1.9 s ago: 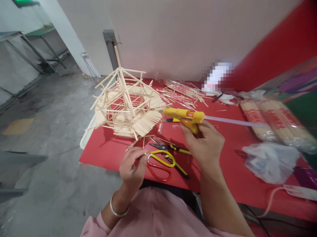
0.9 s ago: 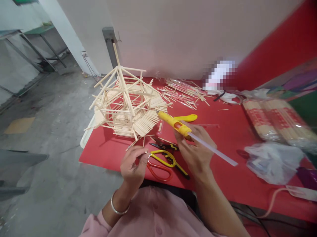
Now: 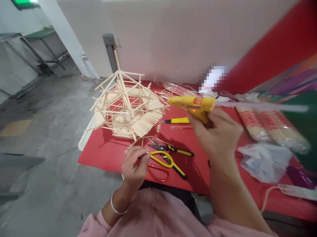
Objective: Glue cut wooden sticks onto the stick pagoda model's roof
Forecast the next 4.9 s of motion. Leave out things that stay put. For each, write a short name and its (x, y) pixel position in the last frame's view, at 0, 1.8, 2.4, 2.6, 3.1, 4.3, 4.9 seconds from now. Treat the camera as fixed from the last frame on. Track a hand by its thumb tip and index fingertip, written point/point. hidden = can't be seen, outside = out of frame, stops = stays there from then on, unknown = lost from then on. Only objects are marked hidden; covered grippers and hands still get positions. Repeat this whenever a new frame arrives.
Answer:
yellow hot glue gun: (195, 105) (196, 104) (191, 109) (191, 109) (163, 119) (177, 134) (172, 142)
short wooden stick pieces: (148, 153) (147, 151) (148, 156) (149, 157) (144, 156) (140, 153) (141, 154)
left hand: (148, 153)/(150, 152) (147, 152)/(149, 151) (148, 157)/(150, 156) (148, 158)/(150, 157) (145, 157)/(147, 155) (140, 154)/(141, 151) (141, 156)/(142, 152)
right hand: (189, 114)/(196, 122) (194, 111)/(199, 116) (189, 115)/(188, 119) (188, 116)/(188, 120) (165, 127)/(167, 131) (174, 141)/(177, 146) (171, 150)/(172, 149)

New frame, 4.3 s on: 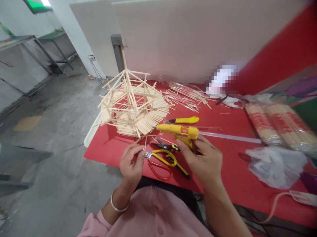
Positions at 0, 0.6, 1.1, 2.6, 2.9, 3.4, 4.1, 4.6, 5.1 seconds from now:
yellow hot glue gun: (181, 132) (176, 141) (176, 144) (176, 134) (178, 136) (174, 129) (177, 131) (190, 131) (180, 134)
short wooden stick pieces: (144, 149) (145, 150) (144, 153) (144, 161) (149, 161) (153, 155) (153, 148) (152, 148) (142, 146)
left hand: (143, 151)/(145, 148) (144, 152)/(145, 149) (143, 155)/(145, 153) (144, 163)/(145, 160) (152, 163)/(150, 160) (157, 158)/(153, 156) (155, 149)/(151, 147) (154, 149)/(150, 148) (143, 148)/(142, 147)
right hand: (178, 139)/(181, 144) (174, 148)/(175, 148) (172, 152)/(173, 149) (171, 140)/(171, 137) (176, 141)/(172, 138) (171, 133)/(165, 133) (180, 135)/(170, 137) (189, 137)/(182, 139) (177, 143)/(174, 145)

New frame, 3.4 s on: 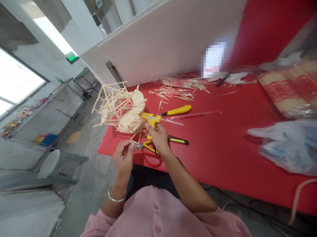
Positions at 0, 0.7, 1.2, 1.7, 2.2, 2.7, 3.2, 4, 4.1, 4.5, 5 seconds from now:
yellow hot glue gun: (151, 120) (152, 121) (163, 119) (149, 122) (147, 123) (149, 123) (147, 124) (138, 115) (139, 113) (152, 120) (151, 123)
short wooden stick pieces: (131, 142) (133, 137) (132, 137) (124, 136) (124, 137) (125, 138) (125, 138) (122, 137) (122, 138) (123, 138) (125, 139)
left hand: (133, 144)/(133, 143) (134, 138)/(132, 137) (132, 138)/(131, 137) (124, 137)/(125, 138) (124, 138)/(125, 138) (125, 139)/(126, 138) (125, 139)/(125, 138) (122, 139)/(123, 138) (122, 139)/(123, 138) (123, 139)/(124, 139) (125, 141)/(126, 140)
right hand: (146, 123)/(147, 125) (150, 124)/(150, 128) (159, 123)/(160, 128) (144, 129)/(149, 133) (142, 130)/(148, 132) (142, 130)/(149, 134) (141, 131)/(146, 132) (133, 120)/(142, 126) (133, 119)/(142, 125) (145, 127)/(154, 135) (147, 128)/(152, 133)

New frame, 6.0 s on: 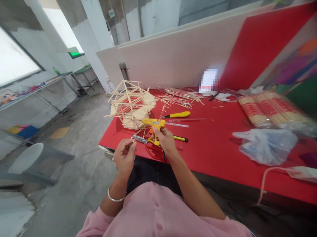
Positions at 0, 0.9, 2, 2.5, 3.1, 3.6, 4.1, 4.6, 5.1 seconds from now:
yellow hot glue gun: (156, 124) (160, 117) (156, 119) (153, 121) (161, 119) (156, 126) (149, 126) (150, 125) (166, 124)
short wooden stick pieces: (134, 141) (138, 126) (131, 128) (137, 125) (133, 129) (127, 132) (126, 132) (128, 132) (130, 129)
left hand: (136, 143)/(135, 142) (140, 125)/(138, 125) (133, 129)/(131, 128) (140, 126)/(136, 126) (135, 129)/(132, 129) (128, 132)/(126, 132) (127, 132)/(126, 133) (128, 132)/(127, 133) (130, 129)/(131, 129)
right hand: (153, 126)/(154, 132) (157, 119)/(154, 125) (154, 122)/(152, 126) (152, 124)/(151, 127) (157, 122)/(155, 126) (153, 128)/(155, 133) (146, 130)/(149, 133) (147, 130)/(151, 134) (164, 130)/(166, 134)

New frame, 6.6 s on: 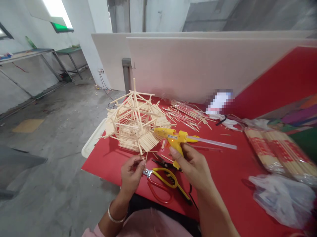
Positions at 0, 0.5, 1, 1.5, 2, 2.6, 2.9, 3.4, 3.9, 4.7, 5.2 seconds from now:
yellow hot glue gun: (173, 138) (173, 134) (170, 141) (187, 151) (215, 169) (204, 163) stops
scissors with red and yellow handles: (158, 180) (158, 180) (158, 180) (158, 180) (158, 180) (158, 180) (158, 180) (158, 180) (174, 192) (166, 191) (161, 197)
short wooden stick pieces: (143, 159) (142, 160) (141, 159) (145, 161) (143, 162) (149, 164) (146, 163) (142, 163) (151, 169) (148, 171) (142, 174)
left hand: (144, 161)/(144, 161) (142, 162)/(142, 162) (142, 161)/(141, 161) (145, 163)/(143, 162) (145, 161)/(142, 161) (154, 165)/(151, 162) (149, 164)/(147, 163) (145, 163)/(144, 164) (153, 168)/(150, 169) (154, 173)/(151, 174) (149, 176)/(145, 177)
right hand: (170, 147)/(171, 150) (169, 143)/(172, 149) (170, 153)/(171, 157) (187, 164)/(186, 168) (217, 175)/(214, 180) (185, 175)/(184, 166) (180, 193)/(171, 171) (158, 184)/(153, 174) (169, 199)/(173, 178) (162, 197)/(164, 180) (157, 201)/(158, 183)

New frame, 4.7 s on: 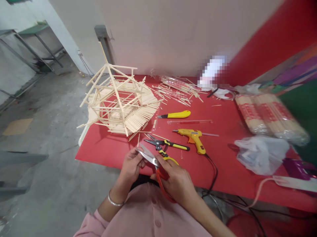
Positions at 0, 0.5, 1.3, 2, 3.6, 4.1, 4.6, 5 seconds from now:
yellow hot glue gun: (194, 136) (194, 136) (194, 136) (194, 136) (192, 134) (185, 130) (175, 123) (165, 116)
scissors with red and yellow handles: (158, 166) (154, 171) (154, 169) (144, 153) (155, 160) stops
short wooden stick pieces: (139, 151) (134, 155) (136, 155) (138, 154) (144, 151) (133, 142) (135, 139) (129, 134)
left hand: (144, 152)/(142, 154) (139, 156)/(138, 157) (136, 155)/(136, 159) (133, 151)/(139, 161) (146, 153)/(143, 150) (136, 145)/(133, 143) (137, 144)/(135, 141) (133, 139)/(132, 143)
right hand: (155, 171)/(156, 156) (151, 175)/(151, 160) (148, 172)/(149, 162) (143, 156)/(139, 155) (194, 139)/(194, 136) unknown

